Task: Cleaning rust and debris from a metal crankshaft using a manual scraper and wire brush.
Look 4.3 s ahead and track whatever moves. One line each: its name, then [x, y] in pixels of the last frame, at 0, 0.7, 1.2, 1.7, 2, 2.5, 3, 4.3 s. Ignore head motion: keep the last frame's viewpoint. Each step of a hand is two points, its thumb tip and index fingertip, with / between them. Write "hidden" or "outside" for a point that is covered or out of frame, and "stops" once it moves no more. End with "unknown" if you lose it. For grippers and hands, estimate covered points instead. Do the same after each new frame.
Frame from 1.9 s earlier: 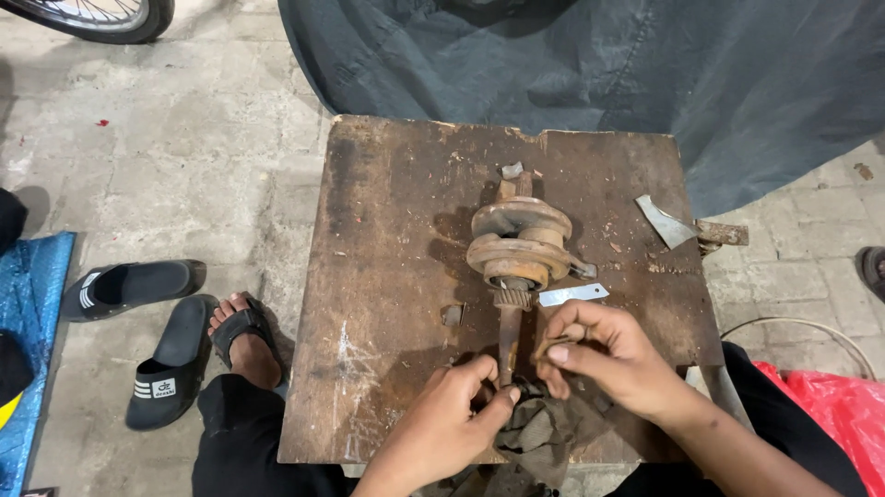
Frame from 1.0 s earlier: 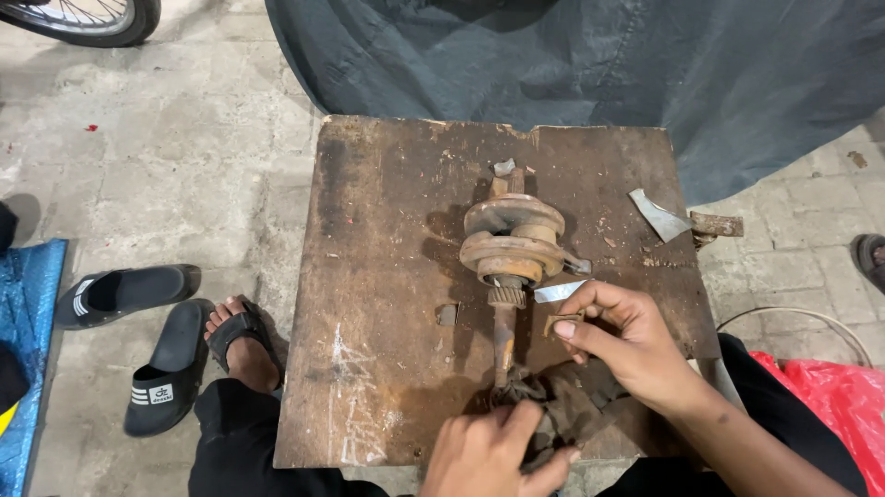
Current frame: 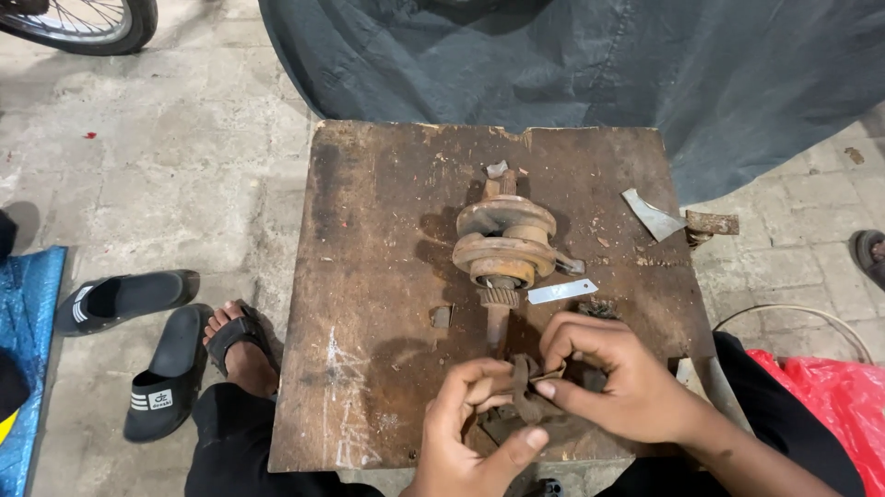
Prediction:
dirty brown rag: [526, 407] [533, 408] [523, 403] [529, 400] [515, 398] [525, 405] [548, 397] [525, 441]
small folded brown sandpaper: [548, 377] [565, 373] [552, 375] [540, 357] [540, 377] [530, 394] [536, 352] [504, 355]
left hand: [536, 434]/[506, 365] [510, 407]/[490, 389] [503, 398]/[482, 398] [505, 408]/[482, 409] [491, 418]/[472, 394] [506, 417]/[485, 396] [549, 421]/[556, 425] [496, 402]/[479, 400]
right hand: [543, 393]/[557, 384] [553, 385]/[577, 381] [541, 387]/[571, 386] [545, 374]/[557, 365] [558, 398]/[552, 387] [540, 400]/[546, 394] [542, 360]/[536, 353] [519, 372]/[507, 360]

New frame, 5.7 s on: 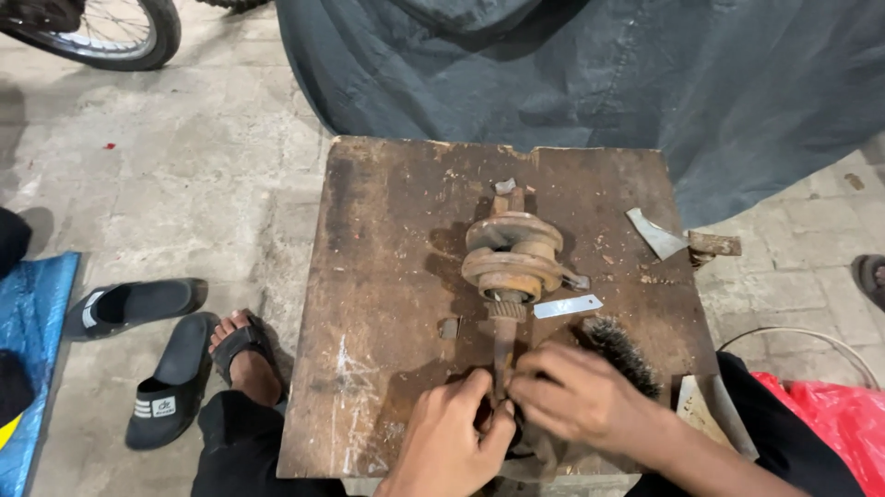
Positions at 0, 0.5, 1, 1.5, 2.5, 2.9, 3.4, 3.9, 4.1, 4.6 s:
right hand: [517, 390]/[517, 388] [522, 391]/[518, 386] [512, 391]/[514, 385] [514, 392]/[523, 387] [518, 396]/[518, 396] [518, 389]/[516, 385] [514, 406]/[513, 393] [509, 393]/[512, 391] [514, 382]/[510, 369] [508, 397]/[514, 390]

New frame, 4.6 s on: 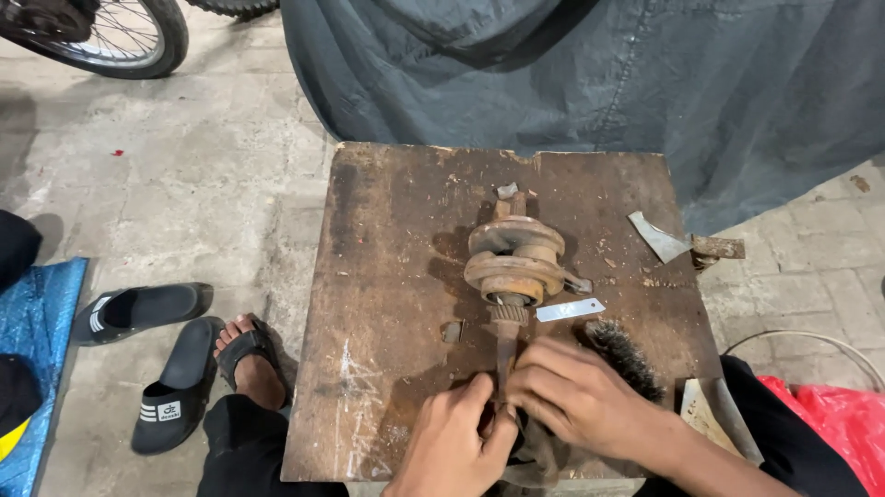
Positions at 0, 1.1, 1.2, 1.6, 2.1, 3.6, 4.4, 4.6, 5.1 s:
left hand: [500, 417]/[492, 416] [502, 416]/[491, 417] [498, 417]/[490, 415] [501, 414]/[490, 416] [502, 416]/[488, 415] [500, 415]/[491, 414] [498, 412]/[488, 415] [500, 411]/[487, 412] [508, 395]/[493, 406]
right hand: [510, 399]/[517, 392] [513, 390]/[515, 382] [507, 399]/[513, 392] [537, 358]/[538, 353] [516, 401]/[511, 388] [526, 390]/[520, 372] [516, 402]/[516, 384] [518, 401]/[517, 381] [522, 382]/[520, 368]

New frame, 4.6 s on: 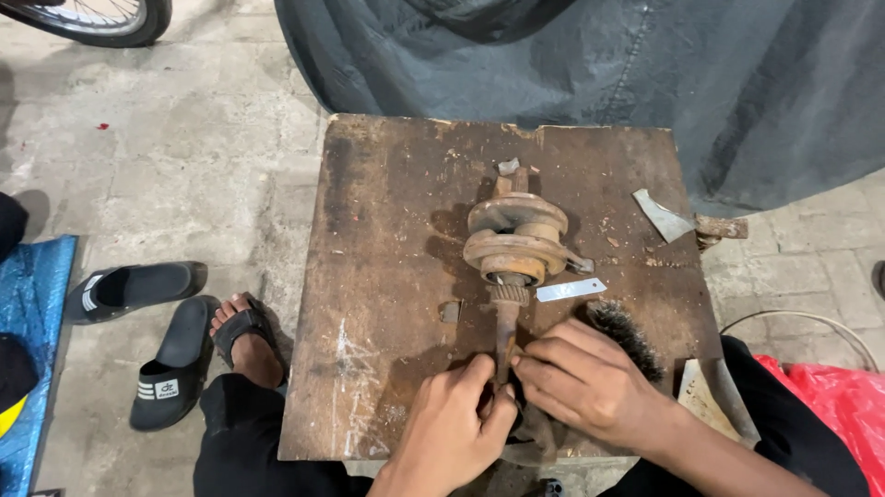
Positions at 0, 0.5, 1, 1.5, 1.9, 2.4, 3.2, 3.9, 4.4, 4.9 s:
small folded brown sandpaper: [516, 355] [516, 346] [504, 326] [489, 307] [483, 303] [480, 307] [486, 342] [513, 337] [508, 354] [510, 354]
left hand: [500, 397]/[486, 398] [508, 381]/[493, 392] [494, 350]/[484, 359] [484, 328]/[476, 343] [477, 327]/[467, 341] [472, 331]/[463, 343] [483, 372]/[472, 393] [497, 383]/[493, 391] [494, 386]/[488, 389] [493, 392]/[489, 394]
right hand: [519, 388]/[518, 367] [523, 367]/[520, 354] [514, 339]/[513, 330] [500, 319]/[496, 310] [495, 316]/[483, 305] [493, 321]/[484, 311] [499, 352]/[489, 342] [521, 355]/[516, 345] [517, 368]/[512, 360] [521, 368]/[510, 365]

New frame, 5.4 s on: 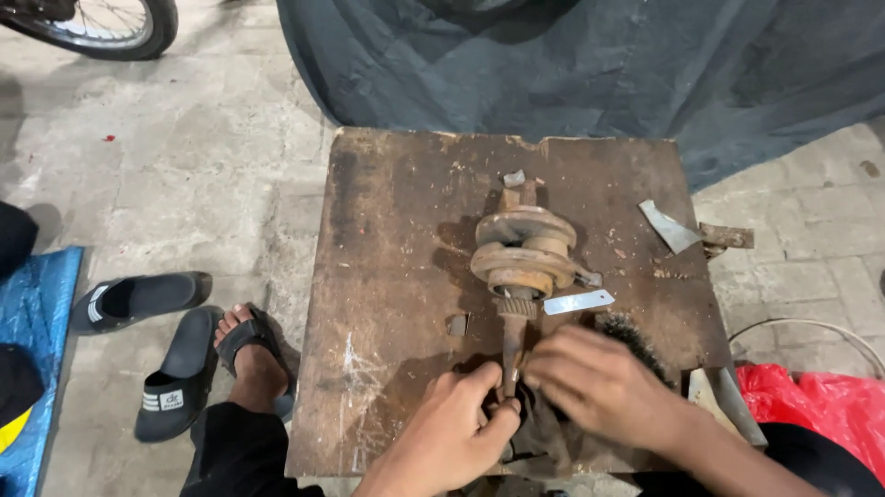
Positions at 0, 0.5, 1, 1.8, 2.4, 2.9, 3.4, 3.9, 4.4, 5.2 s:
right hand: [536, 381]/[525, 371] [519, 390]/[512, 387] [523, 384]/[512, 381] [517, 382]/[515, 376] [516, 383]/[515, 374] [525, 383]/[523, 372] [527, 384]/[518, 372] [531, 388]/[529, 376] [526, 386]/[519, 379] [522, 386]/[519, 382]

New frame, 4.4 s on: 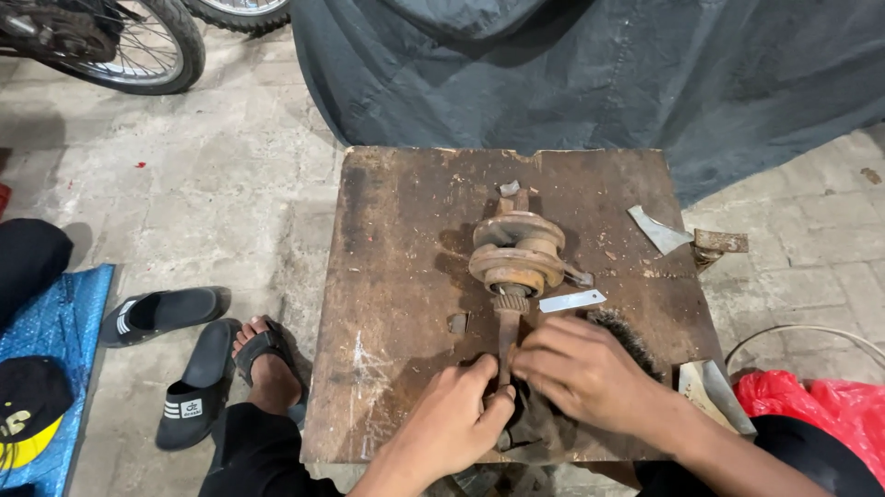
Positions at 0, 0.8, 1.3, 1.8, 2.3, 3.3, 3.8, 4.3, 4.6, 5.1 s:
left hand: [501, 395]/[493, 406] [502, 394]/[494, 405] [503, 394]/[494, 403] [504, 397]/[495, 408] [402, 306]/[477, 304] [503, 400]/[491, 346] stops

